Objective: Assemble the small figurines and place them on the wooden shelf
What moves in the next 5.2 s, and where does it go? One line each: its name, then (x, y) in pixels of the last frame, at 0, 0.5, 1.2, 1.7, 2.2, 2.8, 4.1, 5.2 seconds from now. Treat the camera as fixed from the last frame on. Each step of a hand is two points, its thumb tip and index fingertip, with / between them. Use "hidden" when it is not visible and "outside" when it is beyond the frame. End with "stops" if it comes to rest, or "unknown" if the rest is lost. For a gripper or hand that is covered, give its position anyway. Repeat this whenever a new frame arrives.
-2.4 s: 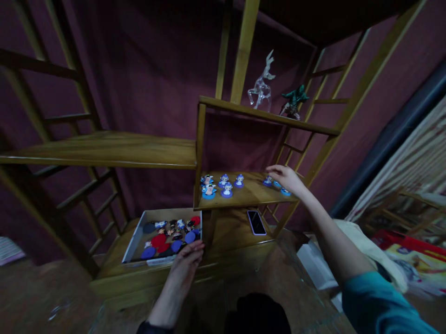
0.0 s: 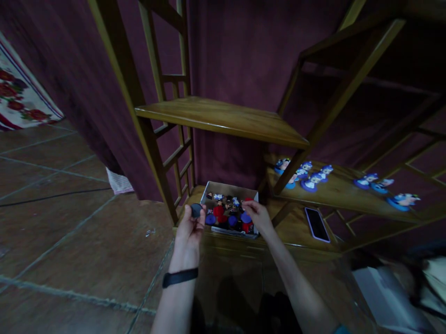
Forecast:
dark gray round base: (196, 211) (201, 209) (203, 205) (209, 212) (215, 219) stops
purple round base: (210, 219) (210, 219) (211, 221) (228, 216) (200, 206) (206, 205) (242, 212) (240, 216)
small purple and white figurine: (218, 197) (218, 197) (218, 197) (218, 197) (218, 197) (218, 198) (249, 212) (246, 216)
left hand: (190, 206)/(196, 206) (201, 213)/(198, 209) (204, 208)/(202, 205) (222, 212)/(222, 207) (200, 210)/(198, 206) (203, 207)/(202, 205) (241, 213)/(240, 211) (240, 215)/(239, 215)
right hand: (245, 206)/(242, 205) (249, 214)/(243, 211) (212, 222)/(210, 218) (231, 213)/(232, 213) (225, 197)/(221, 196) (219, 198)/(218, 197) (251, 217)/(251, 210) (249, 220)/(246, 213)

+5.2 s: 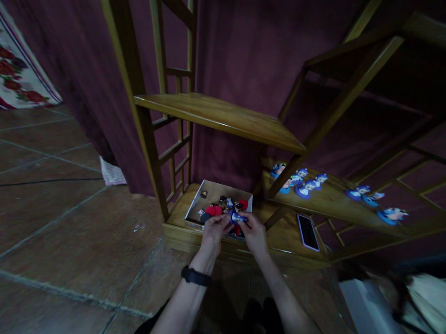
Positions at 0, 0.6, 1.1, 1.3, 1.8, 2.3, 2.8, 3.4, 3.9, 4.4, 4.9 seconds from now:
purple round base: (232, 217) (234, 217) (232, 219) (236, 220) (235, 221) (234, 226) (232, 222) (233, 221) (232, 220) (233, 216) (237, 218)
small purple and white figurine: (238, 218) (240, 217) (241, 220) (242, 219) (239, 216) (238, 221) (237, 216) (238, 214) (237, 213) (237, 209) (241, 211)

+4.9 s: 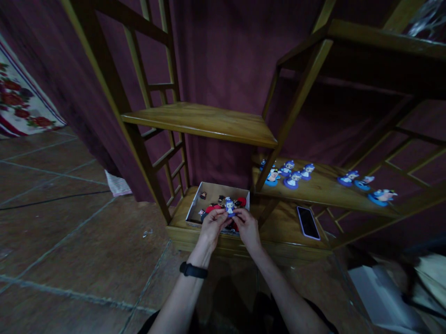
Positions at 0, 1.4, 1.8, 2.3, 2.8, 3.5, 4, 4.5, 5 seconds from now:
small purple and white figurine: (229, 206) (235, 213) (230, 209) (228, 210) (229, 206) (231, 207) (228, 222) (226, 225) (229, 212)
right hand: (234, 218)/(232, 213) (235, 217)/(232, 209) (235, 218)/(235, 204) (235, 216)/(233, 210) (234, 217)/(234, 212) (237, 213)/(236, 215) (234, 219)/(231, 211) (232, 217)/(232, 219) (234, 216)/(233, 215)

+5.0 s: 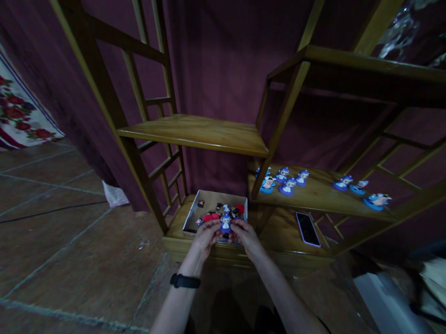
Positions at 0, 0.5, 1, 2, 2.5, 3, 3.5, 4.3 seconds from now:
small purple and white figurine: (226, 221) (228, 218) (231, 221) (227, 221) (228, 226) (227, 232) (228, 231) (228, 227)
left hand: (223, 224)/(223, 221) (227, 227)/(224, 220) (232, 227)/(230, 220) (225, 226)/(224, 219) (225, 229)/(224, 219) (226, 225)/(226, 218) stops

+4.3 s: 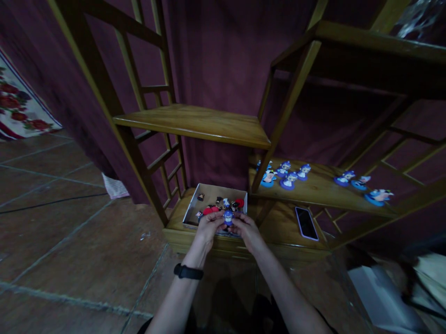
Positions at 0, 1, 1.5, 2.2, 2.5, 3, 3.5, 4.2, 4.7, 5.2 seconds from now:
small purple and white figurine: (228, 220) (230, 214) (230, 213) (231, 210) (234, 213) (235, 215) (231, 215) (226, 208) stops

